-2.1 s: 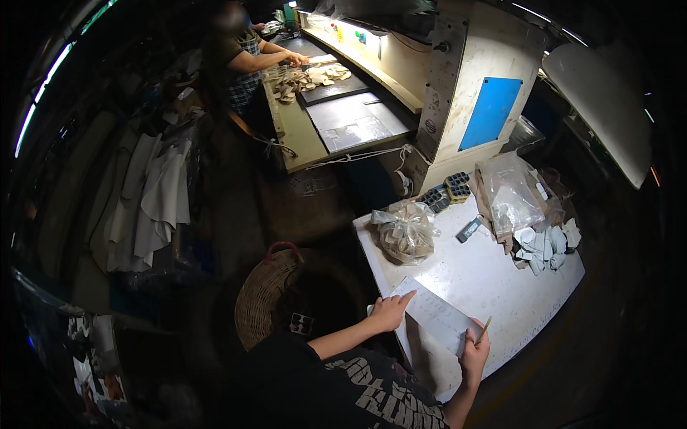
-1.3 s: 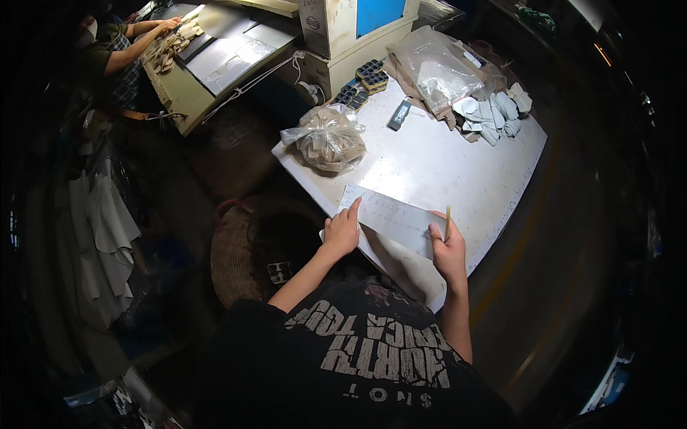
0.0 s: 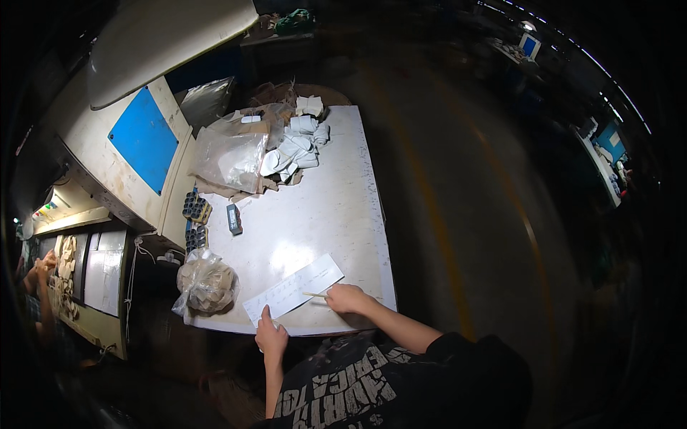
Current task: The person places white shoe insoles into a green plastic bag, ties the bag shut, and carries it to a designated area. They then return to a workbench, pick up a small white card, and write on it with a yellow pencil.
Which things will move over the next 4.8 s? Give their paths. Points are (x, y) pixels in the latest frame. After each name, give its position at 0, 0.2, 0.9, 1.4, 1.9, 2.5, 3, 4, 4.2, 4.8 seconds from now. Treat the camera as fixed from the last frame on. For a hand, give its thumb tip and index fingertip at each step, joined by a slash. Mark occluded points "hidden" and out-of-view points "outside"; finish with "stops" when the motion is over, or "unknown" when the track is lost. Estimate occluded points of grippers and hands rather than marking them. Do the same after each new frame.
yellow pencil: (316, 295) (308, 303) (305, 331) (303, 329) (304, 315) (333, 285) (328, 297) (322, 326) (326, 318) (350, 308)
small white card: hidden hidden hidden hidden (303, 330) (311, 295) (327, 329) (330, 339) (322, 333) (354, 333)
stack of small white cards: (261, 345) (269, 345) (304, 342) (306, 346) (306, 348) (315, 354) (313, 359) (322, 367) (324, 370) (299, 373)
left hand: (277, 324)/(263, 306) (276, 321)/(269, 311) (299, 323)/(302, 323) (292, 324)/(295, 324) (275, 324)/(285, 324) (296, 324)/(300, 327) (313, 330)/(315, 332) (316, 336)/(318, 338) (311, 339)/(314, 340) (325, 355)/(329, 344)
right hand: (329, 297)/(331, 295) (318, 313)/(320, 308) (312, 347)/(310, 339) (314, 337)/(312, 333) (316, 325)/(316, 322) (330, 297)/(331, 297) (328, 315)/(327, 310) (328, 338)/(326, 337) (329, 332)/(329, 326) (355, 311)/(347, 304)

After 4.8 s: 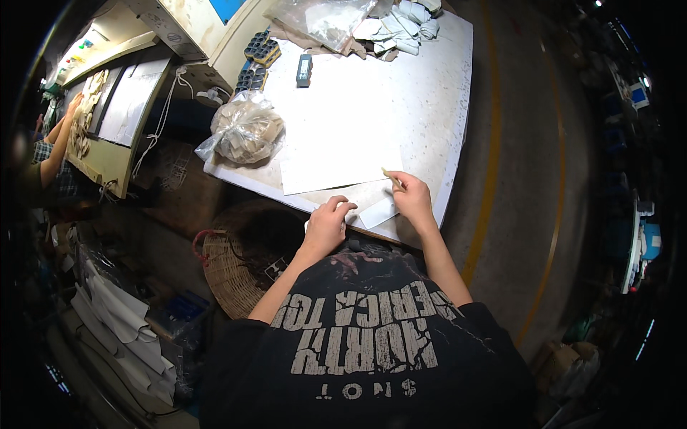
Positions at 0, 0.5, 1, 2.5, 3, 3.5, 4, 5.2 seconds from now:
yellow pencil: (392, 178) (413, 217) (401, 188) (400, 170) (401, 170) (403, 160) (403, 160) (401, 165)
small white card: (377, 212) (381, 224) (378, 165) stops
stack of small white cards: (308, 226) (319, 238) (313, 203) (319, 180) (320, 181) (318, 175) (315, 176) (314, 184)
left hand: (343, 218)/(354, 207) (351, 235)/(373, 219) (344, 203)/(363, 184) (352, 179)/(368, 168) (351, 180)/(369, 168) (348, 174)/(366, 161) (346, 176)/(362, 163) (346, 181)/(361, 168)
right hand: (396, 183)/(390, 173) (388, 195)/(387, 209) (377, 166)/(377, 175) (383, 148)/(383, 157) stops

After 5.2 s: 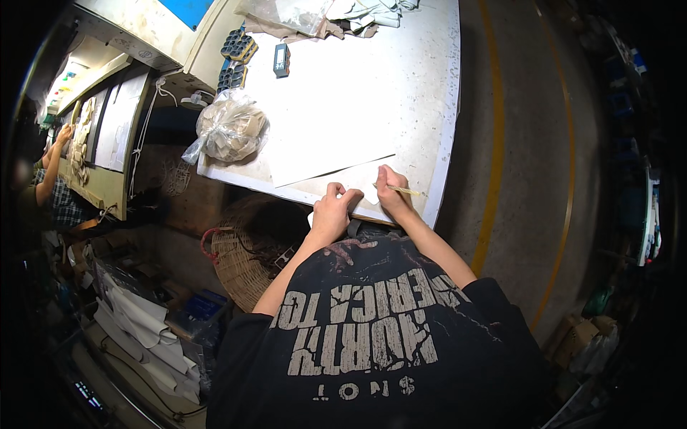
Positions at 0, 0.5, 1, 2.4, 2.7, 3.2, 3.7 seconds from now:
stack of small white cards: (311, 219) (311, 222) (311, 226) (312, 233) stops
left hand: (344, 210)/(358, 196) (344, 213)/(359, 199) (344, 217)/(359, 204) (346, 221)/(361, 208) stops
right hand: (379, 170)/(380, 180) (382, 173)/(382, 183) (387, 170)/(386, 181) (392, 174)/(391, 185) stops

